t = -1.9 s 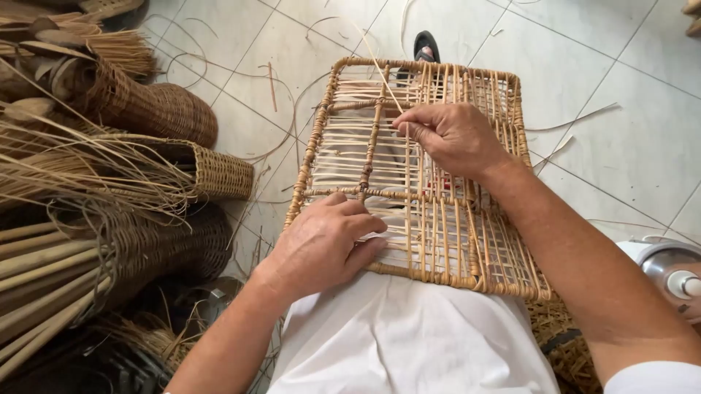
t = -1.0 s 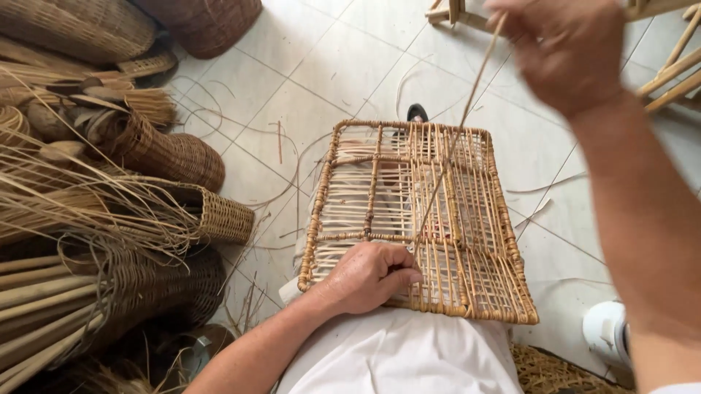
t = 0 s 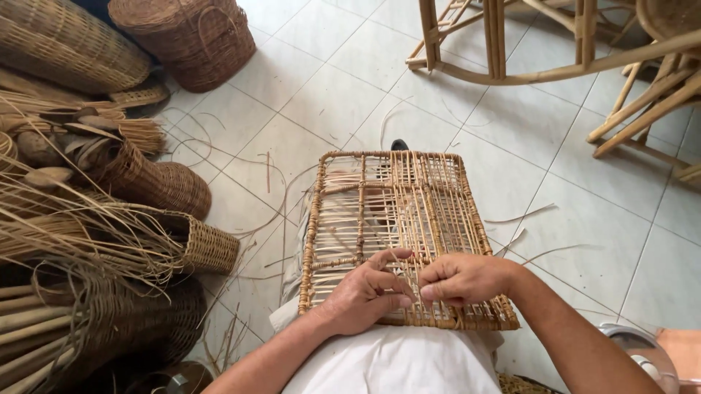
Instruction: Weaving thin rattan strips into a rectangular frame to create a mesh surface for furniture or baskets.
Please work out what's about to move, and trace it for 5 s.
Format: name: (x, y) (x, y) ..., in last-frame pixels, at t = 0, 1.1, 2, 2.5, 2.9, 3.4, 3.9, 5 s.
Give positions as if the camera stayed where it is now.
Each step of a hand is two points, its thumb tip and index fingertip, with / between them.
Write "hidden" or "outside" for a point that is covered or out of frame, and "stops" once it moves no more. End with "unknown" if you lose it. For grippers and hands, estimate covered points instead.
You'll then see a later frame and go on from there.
long thin rattan strip: (537, 256) (578, 191) (434, 179) (403, 140) (355, 145) (361, 174) (320, 154) (381, 147)
right hand: (425, 299)/(443, 304) (629, 224)/(619, 232) (400, 244)/(391, 250) (395, 209)/(389, 212) (381, 239)/(383, 239) (386, 250)/(391, 255) (392, 264)/(397, 261) (392, 265)/(396, 265)

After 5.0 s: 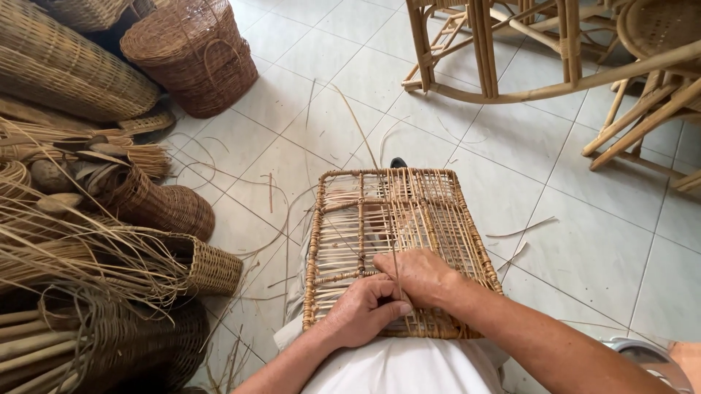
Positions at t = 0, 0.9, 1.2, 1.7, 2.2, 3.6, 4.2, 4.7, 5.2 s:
long thin rattan strip: (375, 164) (378, 167) (362, 163) (434, 288) (521, 328) (466, 378) (471, 372) (482, 372) (492, 369)
left hand: (404, 311)/(399, 314) (407, 311)/(400, 315) (405, 315)/(397, 317) (405, 308)/(400, 310) (409, 305)/(401, 309) (401, 268)/(392, 271) (403, 267)/(394, 267) (390, 272)/(396, 263) (391, 273)/(395, 268)
right hand: (389, 279)/(393, 280) (388, 284)/(392, 277) (389, 270)/(401, 282) (481, 317)/(498, 318) (629, 307)/(608, 297) (479, 285)/(465, 282) (413, 281)/(402, 279) (420, 281)/(403, 276) (443, 306)/(412, 288)

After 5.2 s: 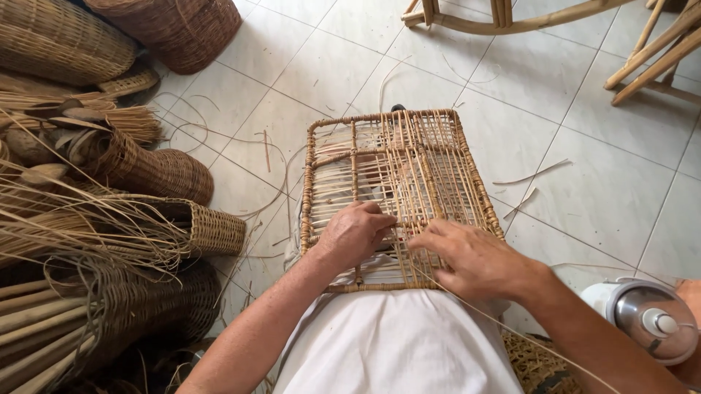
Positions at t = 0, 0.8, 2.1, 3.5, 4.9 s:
long thin rattan strip: (493, 320) (441, 285) (486, 322) (500, 264) (525, 270)
left hand: (389, 231)/(393, 226) (389, 230)/(392, 226) (394, 237)/(394, 228) (392, 238)/(394, 234) (397, 250)/(398, 235)
right hand: (442, 262)/(410, 246) (443, 290)/(428, 290) (483, 230)/(459, 230) (421, 244)/(408, 243) (426, 235)/(420, 267)

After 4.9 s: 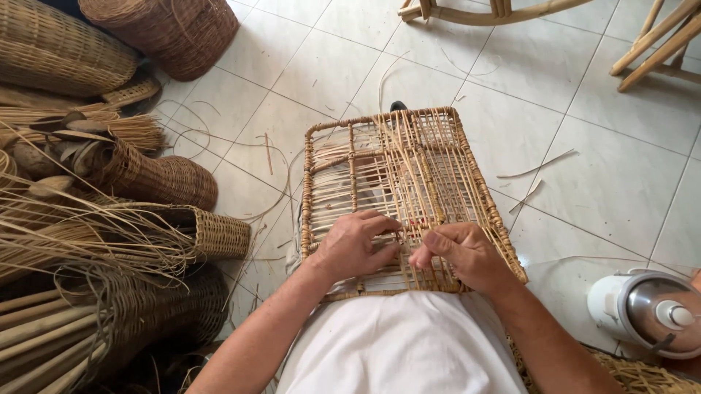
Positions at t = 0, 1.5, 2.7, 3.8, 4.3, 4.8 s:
rectangular woven rattan frame: (399, 199) (403, 200) (405, 210) (407, 159) (403, 168) (405, 178)
long thin rattan strip: (526, 266) (386, 116) (379, 89) (384, 22) (374, 33) (383, 1)
left hand: (397, 249)/(397, 234) (383, 151)/(380, 152) (380, 121)/(375, 123) (394, 49)/(381, 54) (394, 59)/(381, 62) (385, 53)/(379, 50)
right hand: (423, 234)/(419, 267) (400, 218)/(408, 215) (496, 187)/(507, 165) (533, 165)/(583, 113) (386, 146)/outside (381, 132)/(399, 18)

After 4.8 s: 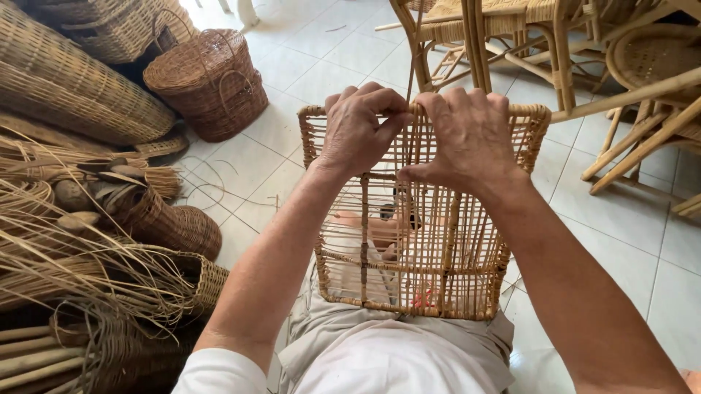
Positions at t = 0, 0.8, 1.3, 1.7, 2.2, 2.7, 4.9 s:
long thin rattan strip: (412, 82) (408, 127) (407, 117) (397, 76) (393, 87) (404, 100) hidden
left hand: (409, 115)/(405, 113) (414, 94)/(410, 94) (413, 83)/(401, 94) (395, 10)/(387, 25) (371, 62)/(383, 28) (404, 190)/(398, 171) (404, 178)/(399, 176)

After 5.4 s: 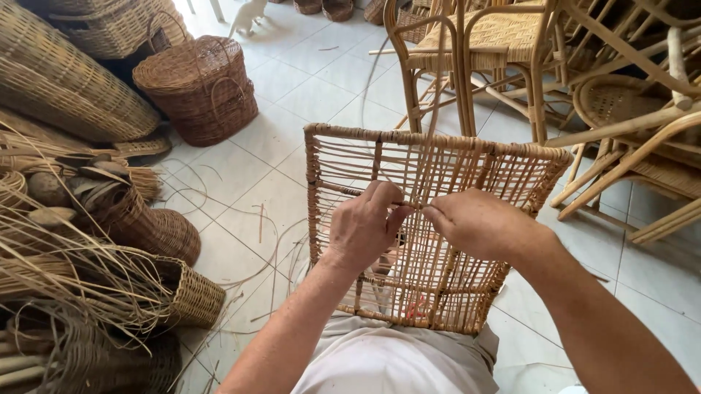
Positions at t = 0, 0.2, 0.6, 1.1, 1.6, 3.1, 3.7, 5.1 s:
rectangular woven rattan frame: (418, 230) (418, 229) (416, 229) (416, 229) (413, 232) (423, 235) (422, 238) (397, 289)
long thin rattan strip: (436, 109) (374, 111) (356, 127) (444, 248) (537, 250) (373, 281) (329, 147) (381, 155)
left hand: (406, 204)/(396, 198) (410, 204)/(400, 189) (407, 204)/(400, 191) (409, 208)/(385, 190) (402, 205)/(404, 206) (398, 206)/(398, 207) (400, 211)/(395, 211) (383, 235)/(381, 233)
right hand: (431, 212)/(436, 220) (429, 206)/(434, 223) (480, 236)/(472, 249) (488, 283)/(477, 293) (432, 197)/(426, 195) (424, 210)/(402, 187) (418, 207)/(400, 187) (394, 241)/(394, 239)

